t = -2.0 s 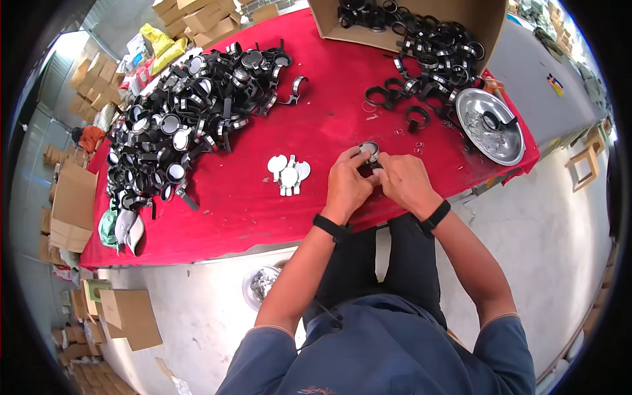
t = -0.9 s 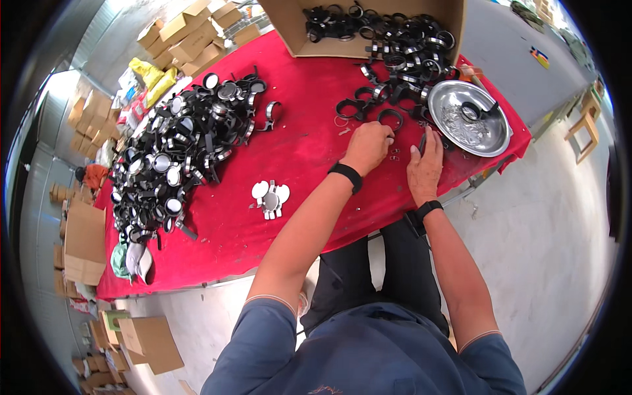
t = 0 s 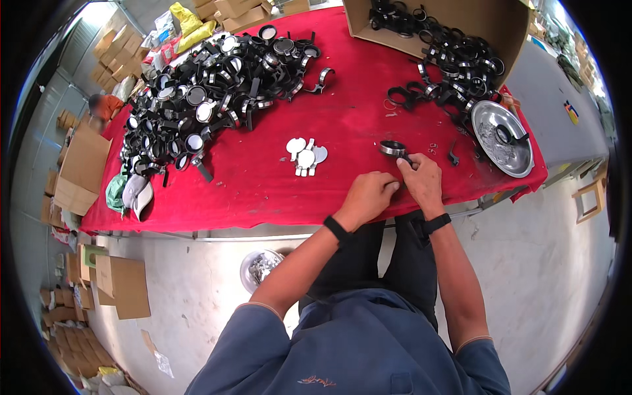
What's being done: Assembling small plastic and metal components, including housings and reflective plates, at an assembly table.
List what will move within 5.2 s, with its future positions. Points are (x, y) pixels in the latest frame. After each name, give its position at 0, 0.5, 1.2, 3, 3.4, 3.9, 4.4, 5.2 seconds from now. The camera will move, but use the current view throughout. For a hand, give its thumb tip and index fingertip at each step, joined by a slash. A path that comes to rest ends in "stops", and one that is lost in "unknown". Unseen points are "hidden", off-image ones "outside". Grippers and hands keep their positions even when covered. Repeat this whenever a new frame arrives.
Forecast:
black ring housing with handle and metal band: (396, 151) (399, 142) (398, 141) (397, 143) (393, 139) (395, 141) (398, 146) (409, 148)
round reflective metal plate with tab: (295, 146) (296, 146) (283, 147) (397, 135) (395, 135) (395, 137) (399, 142) (408, 144)
left hand: (395, 184)/(393, 182) (293, 150)/(281, 141) (281, 146)/(277, 144) (393, 148)/(384, 131) (395, 148)/(383, 130) (396, 150)/(386, 131) (396, 152)/(391, 136) (394, 142)/(395, 132)
right hand: (399, 160)/(407, 161) (403, 159)/(411, 153) (402, 160)/(411, 152) (422, 145)/(424, 139) (407, 142)/(407, 136) (408, 146)/(408, 140) (406, 149)/(409, 145) (414, 152)/(415, 139)

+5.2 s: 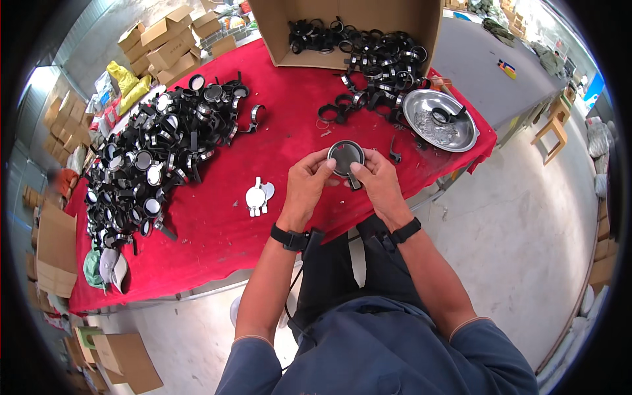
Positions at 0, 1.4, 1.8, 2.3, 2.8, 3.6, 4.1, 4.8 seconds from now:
black ring housing with handle and metal band: (347, 161) (326, 159) (337, 167) (337, 164) (329, 162) (332, 163) (339, 163) (327, 165)
round reflective metal plate with tab: (346, 157) (323, 153) hidden hidden hidden hidden hidden (326, 154)
left hand: (332, 160)/(331, 150) (312, 157)/(302, 148) (341, 183)/(328, 153) (339, 177)/(328, 152) (338, 179)/(326, 156) (339, 179)/(326, 154) (342, 179)/(331, 154) (332, 184)/(323, 153)
right hand: (353, 163)/(352, 151) (327, 151)/(323, 150) (336, 151)/(333, 150) (337, 148)/(332, 148) (371, 138)/(354, 141) outside (488, 292)/(473, 299) (386, 184)/(389, 181)

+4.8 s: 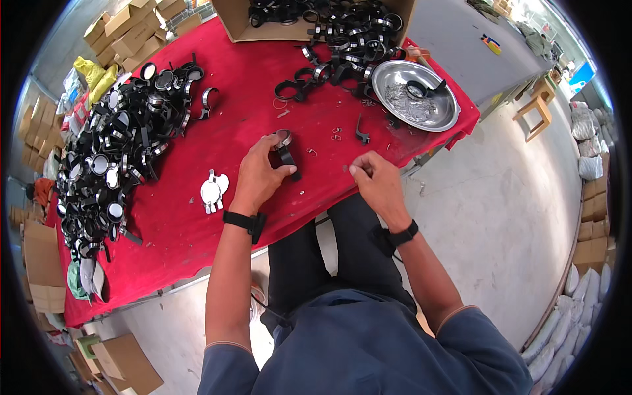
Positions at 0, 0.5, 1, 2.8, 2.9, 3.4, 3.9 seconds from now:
left hand: (291, 170)/(280, 136) (292, 169)/(276, 140) (292, 164)/(279, 137) (285, 144)/(288, 138) stops
right hand: (352, 169)/(355, 165) (339, 140)/(339, 137) (315, 145)/(308, 140) (298, 142)/(291, 137) (298, 142)/(291, 137) (300, 141)/(292, 133) (326, 148)/(324, 140)

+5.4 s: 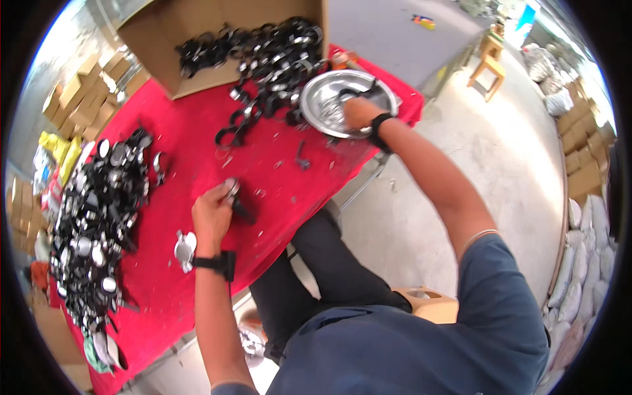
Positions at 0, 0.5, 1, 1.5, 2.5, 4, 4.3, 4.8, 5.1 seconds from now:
black ring housing with handle and metal band: (234, 196) (223, 202) (228, 198) stops
small metal pin: hidden hidden (265, 161) (230, 190) (223, 195) hidden hidden hidden hidden
left hand: (227, 199)/(227, 184) (216, 203)/(214, 190) stops
right hand: (350, 121)/(352, 117) (346, 115)/(346, 113) (268, 160)/(264, 158) (234, 186)/(232, 187) (232, 196)/(226, 193) (232, 194)/(233, 192) (235, 200)/(231, 194) (233, 207)/(227, 196) (234, 207)/(230, 196)

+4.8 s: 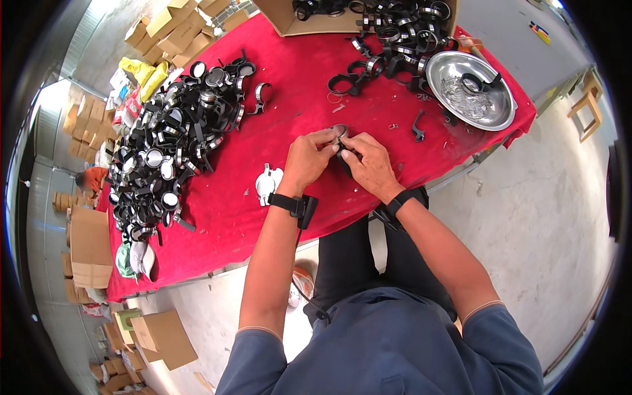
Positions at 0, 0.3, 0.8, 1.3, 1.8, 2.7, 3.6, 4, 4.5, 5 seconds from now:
black ring housing with handle and metal band: (341, 141) (342, 141) (339, 142) (345, 146) (349, 148) (345, 146) (356, 149) (353, 142) (349, 150) (350, 150)
round reflective metal plate with tab: (339, 131) (340, 131) (336, 133) (341, 136) (343, 135) (342, 135) (366, 134) (352, 130) (347, 137) (350, 139)
black plastic lever tool: (418, 126) (418, 126) (418, 126) (419, 117) (356, 134) (350, 143) (409, 131) (410, 131) (358, 144) (358, 145)
left hand: (333, 146)/(334, 132) (333, 145)/(335, 131) (336, 149)/(335, 130) (353, 166)/(338, 135) (359, 164)/(342, 135) (349, 151)/(345, 138) (348, 185)/(352, 131) (358, 166)/(344, 127) (363, 166)/(346, 138) (367, 166)/(350, 139)
right hand: (346, 152)/(344, 140) (347, 152)/(346, 140) (369, 145)/(369, 129) (417, 125)/(424, 120) (366, 142)/(364, 130) (350, 150)/(356, 141) (413, 132)/(408, 135) (408, 135)/(403, 134) (363, 153)/(370, 145) (355, 152)/(367, 147)

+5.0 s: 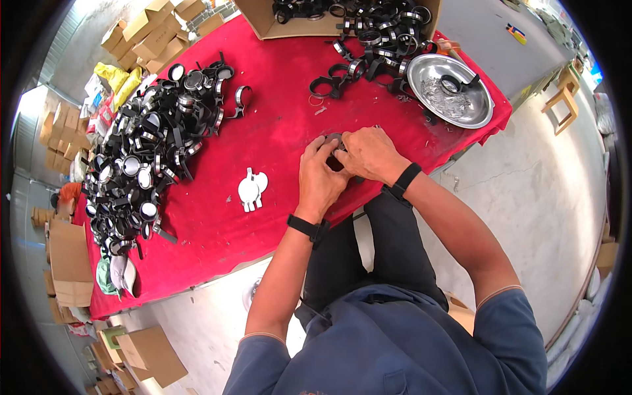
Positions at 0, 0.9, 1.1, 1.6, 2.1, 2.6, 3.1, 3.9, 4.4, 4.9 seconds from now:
black plastic lever tool: (342, 146) hidden hidden (398, 127) (398, 127) (398, 127) (398, 127) (346, 143) (346, 145) (356, 159)
left hand: (351, 166)/(334, 141) (336, 165)/(329, 141) (332, 157)/(329, 140) (329, 157)/(327, 140) (332, 157)/(327, 140) (331, 157)/(327, 140) (334, 157)/(329, 140) (352, 169)/(334, 140) (345, 160)/(333, 139) (352, 167)/(335, 140)
right hand: (339, 153)/(350, 148) (382, 119)/(389, 123) (384, 118)/(387, 115) (337, 146)/(340, 153) (337, 146)/(338, 155) (343, 150)/(341, 149) (359, 150)/(353, 136) (351, 146)/(353, 139) (344, 156)/(350, 145) (369, 157)/(368, 152)

